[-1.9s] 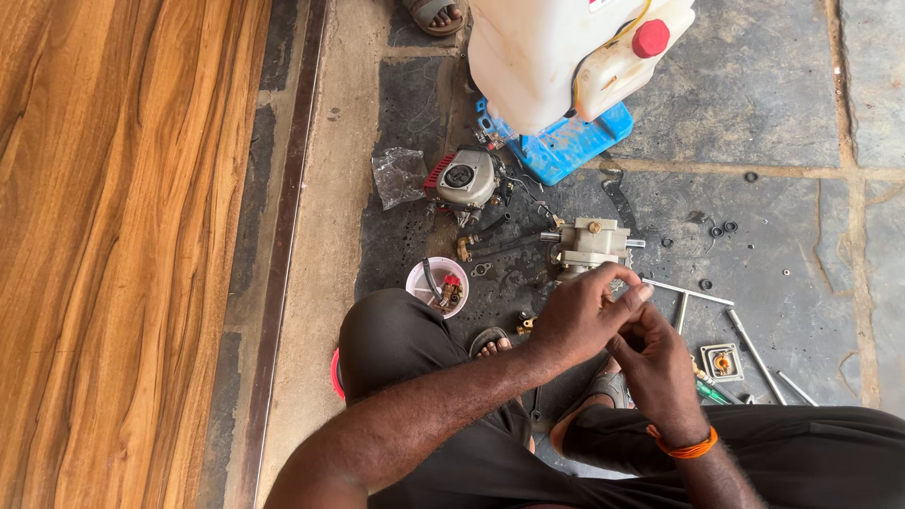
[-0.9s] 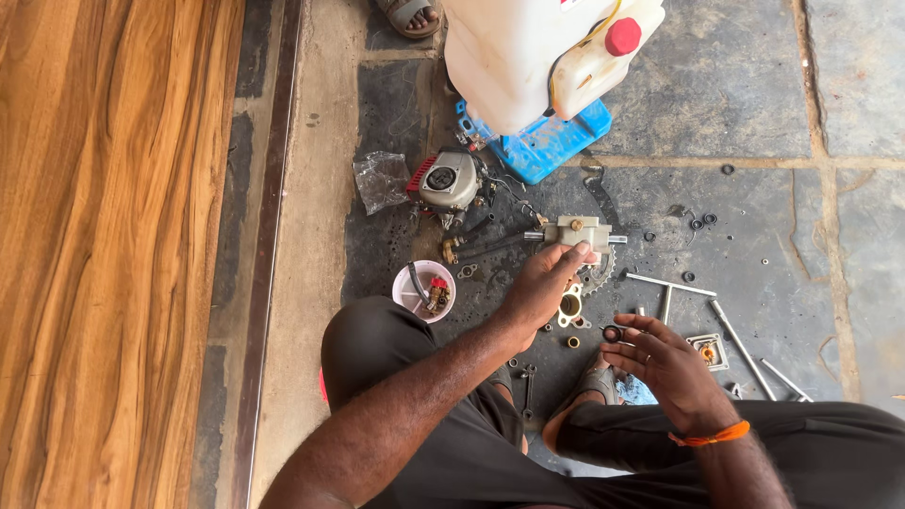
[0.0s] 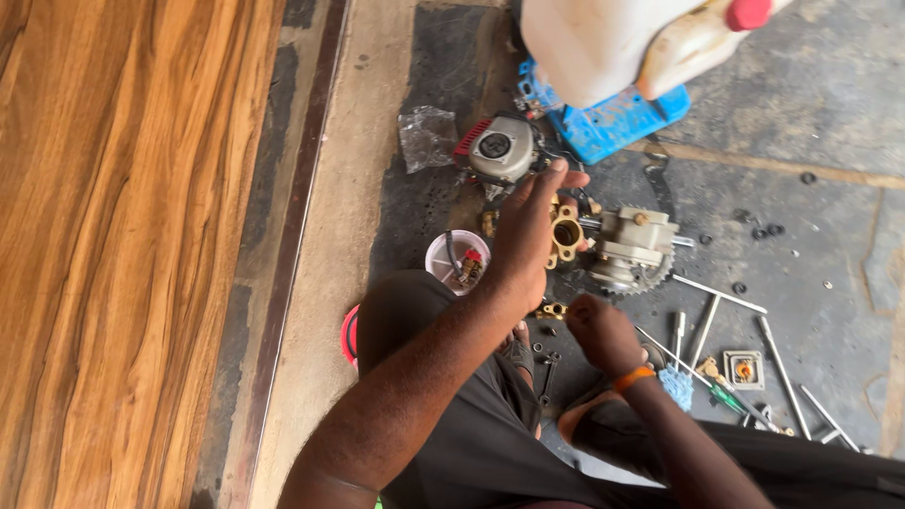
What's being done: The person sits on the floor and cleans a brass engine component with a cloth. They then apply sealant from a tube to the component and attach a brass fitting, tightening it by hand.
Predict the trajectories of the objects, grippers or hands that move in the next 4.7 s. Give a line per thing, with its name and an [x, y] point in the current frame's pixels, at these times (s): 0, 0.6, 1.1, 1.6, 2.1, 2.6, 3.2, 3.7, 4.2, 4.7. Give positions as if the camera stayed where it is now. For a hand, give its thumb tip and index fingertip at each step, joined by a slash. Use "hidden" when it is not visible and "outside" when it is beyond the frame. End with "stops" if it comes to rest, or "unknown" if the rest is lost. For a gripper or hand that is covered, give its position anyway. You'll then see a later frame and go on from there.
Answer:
brass pump cylinder housing: [564, 233] [504, 196] [477, 184] [505, 197] [591, 237] [614, 290] [633, 316] [639, 333] [650, 320] [656, 318]
left hand: [558, 164]/[582, 183] [487, 131]/[516, 145] [453, 125]/[483, 137] [485, 133]/[514, 147] [576, 170]/[603, 185] [621, 228]/[632, 248] [645, 268]/[642, 272] [672, 288]/[658, 277] [694, 313]/[680, 296] [700, 317]/[690, 287]
right hand: [569, 315]/[571, 313] [503, 243]/[506, 239] [514, 252]/[520, 245] [504, 321]/[503, 308] [503, 369]/[507, 369] [625, 357]/[617, 348] [631, 356]/[646, 340] [636, 367]/[641, 347] [640, 355]/[649, 343] [644, 357]/[648, 340]

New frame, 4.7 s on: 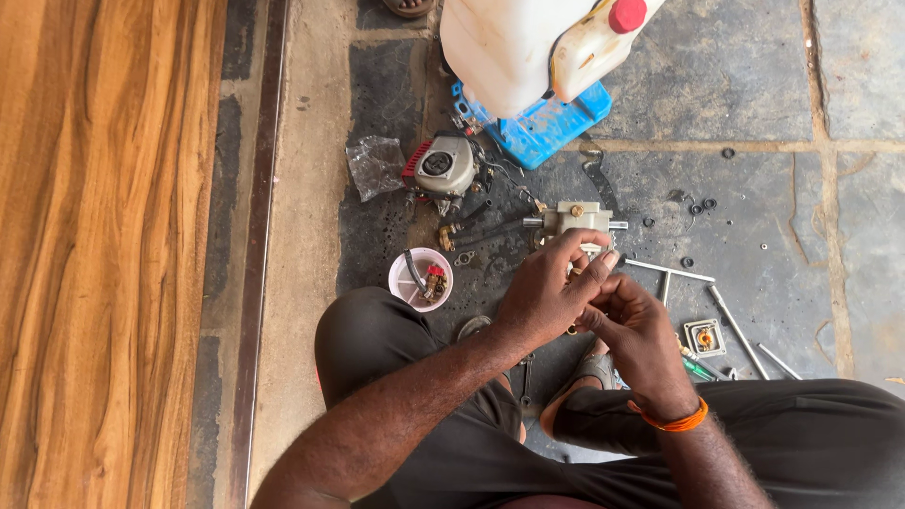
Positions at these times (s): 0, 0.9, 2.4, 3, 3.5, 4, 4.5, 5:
brass pump cylinder housing: [580, 273] [525, 242] [534, 245] [542, 251] [540, 247] [567, 281] [571, 292] [583, 288]
round brass bushing: [571, 329] hidden hidden hidden [560, 295] [641, 305] [621, 289] [590, 294]
left hand: [609, 263]/[603, 245] [520, 182]/[536, 198] [528, 189]/[545, 207] [539, 193]/[551, 214] [540, 189]/[551, 213] [577, 227]/[579, 239] [591, 239]/[588, 246] [591, 235]/[593, 248]
right hand: [579, 310]/[582, 298] [566, 340]/[566, 334] [560, 330]/[560, 330] [557, 332]/[559, 328] [567, 289]/[558, 292] [663, 310]/[626, 299] [642, 298]/[624, 288] [582, 318]/[600, 300]

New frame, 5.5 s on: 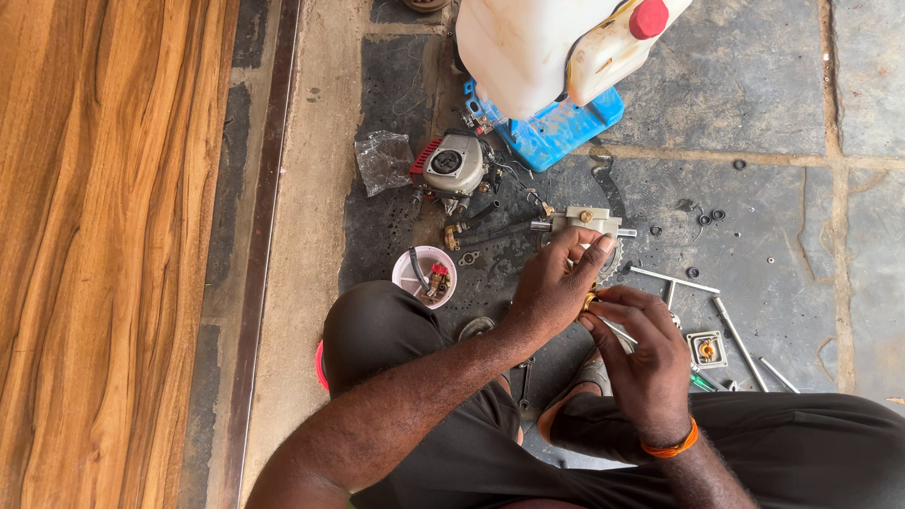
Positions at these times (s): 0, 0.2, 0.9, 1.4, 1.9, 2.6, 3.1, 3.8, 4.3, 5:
brass pump cylinder housing: [584, 296] [586, 295] [593, 303] [589, 278] [589, 288] [580, 293] [580, 295] [552, 254] [455, 167] [417, 157]
blue cloth: [626, 378] [626, 378] [626, 378] [637, 373] [661, 300] [622, 278] [616, 278] [636, 340] [644, 364] [644, 364]
left hand: [606, 245]/[598, 246] [607, 247]/[602, 247] [607, 247]/[616, 260] [615, 265]/[609, 243] [623, 246]/[621, 248] [612, 257]/[606, 272] [606, 265]/[609, 272] [568, 231]/[570, 224] [452, 135]/[453, 128] [410, 123]/[427, 122]
right hand: [582, 328]/[594, 310] [581, 328]/[613, 292] [616, 291]/[633, 248] [616, 372]/[644, 360] [666, 289]/[656, 301] [632, 274]/[633, 270] [608, 300]/[620, 290] [633, 364]/[644, 366] [484, 257]/[483, 256] [438, 221]/[434, 221]

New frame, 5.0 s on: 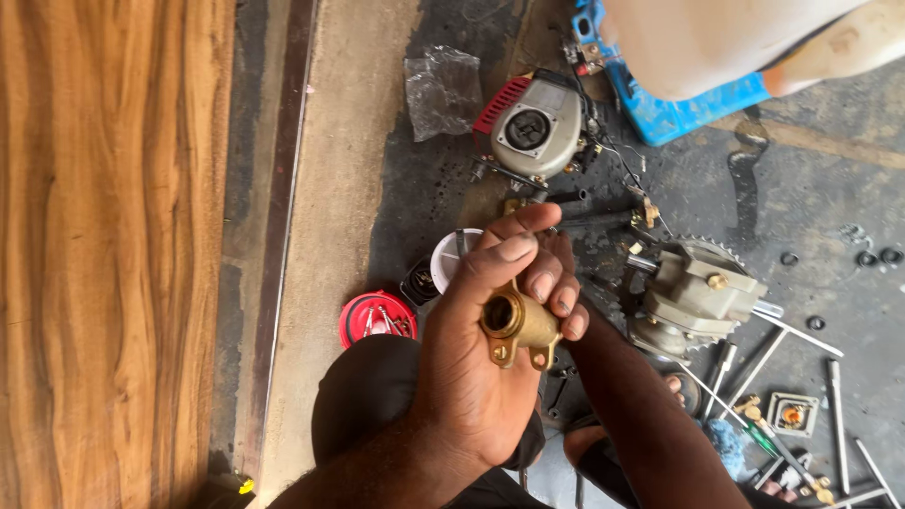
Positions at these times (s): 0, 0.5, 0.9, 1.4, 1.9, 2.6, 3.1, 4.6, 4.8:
brass pump cylinder housing: [518, 324] [506, 339] [554, 359] [671, 443] [721, 505] [728, 484] outside outside outside
silver oval flange plate: hidden hidden hidden hidden outside [822, 499] hidden outside outside
blue cloth: [725, 445] [725, 445] [725, 445] [725, 445] [725, 445] [757, 432] outside outside outside
left hand: [515, 246]/[548, 218] [467, 234]/[561, 239] [546, 262]/[614, 265] [752, 440]/[730, 395] outside/[764, 503] [788, 505]/[766, 482] outside outside outside
right hand: [504, 250]/[499, 244] [516, 241]/[506, 236] [517, 257]/[504, 252] [679, 412]/[655, 405] [815, 446]/[781, 418] [766, 423]/[769, 415] outside/[811, 508] outside outside/[806, 504]

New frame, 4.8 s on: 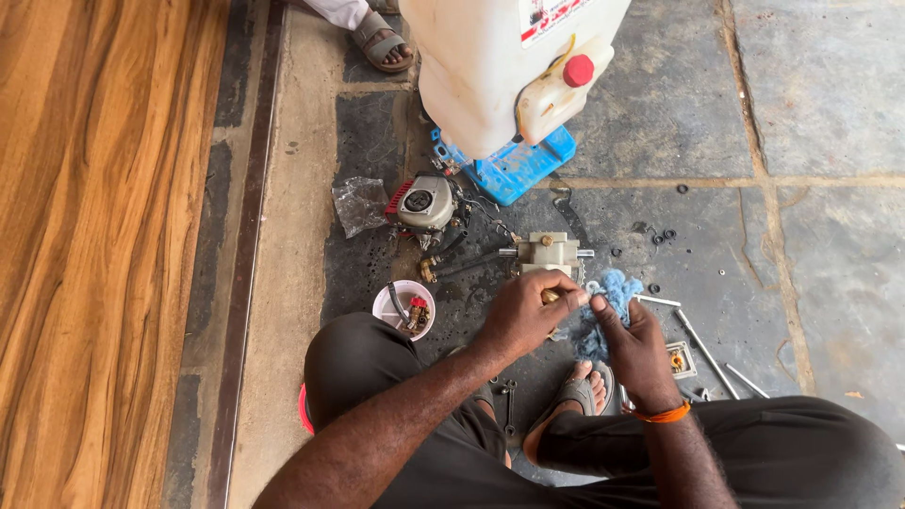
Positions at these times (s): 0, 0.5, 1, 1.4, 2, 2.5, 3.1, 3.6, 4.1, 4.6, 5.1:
brass pump cylinder housing: [552, 301] [556, 320] [549, 334] [543, 327] [556, 317] [553, 307] [558, 305] [555, 293] [517, 319] [447, 280] [466, 170]
silver oval flange plate: [591, 290] [603, 317] [579, 321] [562, 324] [575, 302] [569, 308] [563, 307] [544, 313] [518, 322] [459, 290] [483, 194]
blue cloth: [605, 311] [620, 306] [612, 312] [653, 314] hidden hidden [642, 339] stops
left hand: [587, 298]/[577, 294] [592, 303]/[582, 309] [583, 308]/[584, 317] [565, 300]/[570, 297] [575, 286]/[581, 273] [549, 261]/[560, 275] [558, 266]/[561, 272] [511, 274]/[527, 224] [465, 282]/[475, 258] [461, 295]/[475, 270] [473, 174]/[472, 171]
right hand: [595, 300]/[592, 319] [642, 287]/[613, 295] [609, 306]/[604, 293] [691, 290]/[655, 308] [601, 306]/[590, 297] [579, 324]/[585, 315] [555, 333]/[568, 307] [591, 315]/[580, 292] [524, 361]/[528, 329] [579, 374]/[621, 307] [562, 380]/[560, 374]

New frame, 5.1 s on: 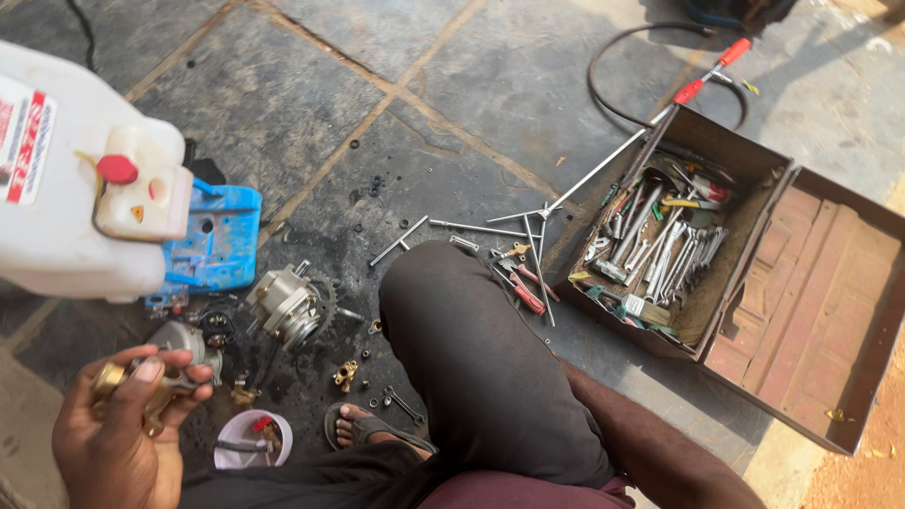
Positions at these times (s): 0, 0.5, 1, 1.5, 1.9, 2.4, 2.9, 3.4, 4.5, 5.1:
brass pump cylinder housing: [139, 386] hidden hidden hidden hidden [432, 244] [311, 376] [340, 386] [351, 384] [318, 408]
red and white sealant pouch: [710, 189] [710, 189] [710, 189] [715, 174] [696, 145] [484, 219] [374, 300] [393, 338] [402, 362] [354, 386]
left hand: [149, 381]/[148, 378] [230, 324]/[232, 324] [246, 341]/[246, 340] [264, 334]/[262, 332] [239, 313]/[233, 309] [465, 245]/[458, 233] [341, 386]/[331, 359] [371, 393]/[351, 372] [376, 384]/[359, 374] [342, 410]/[326, 387]
right hand: [457, 382]/[456, 376] [653, 203]/[652, 205] [708, 185]/[715, 182] [728, 162]/[736, 162] [698, 162]/[753, 134] [524, 207]/[506, 183] [389, 318]/[389, 312] [382, 351]/[369, 344] [404, 363]/[396, 341] [339, 355]/[354, 344]

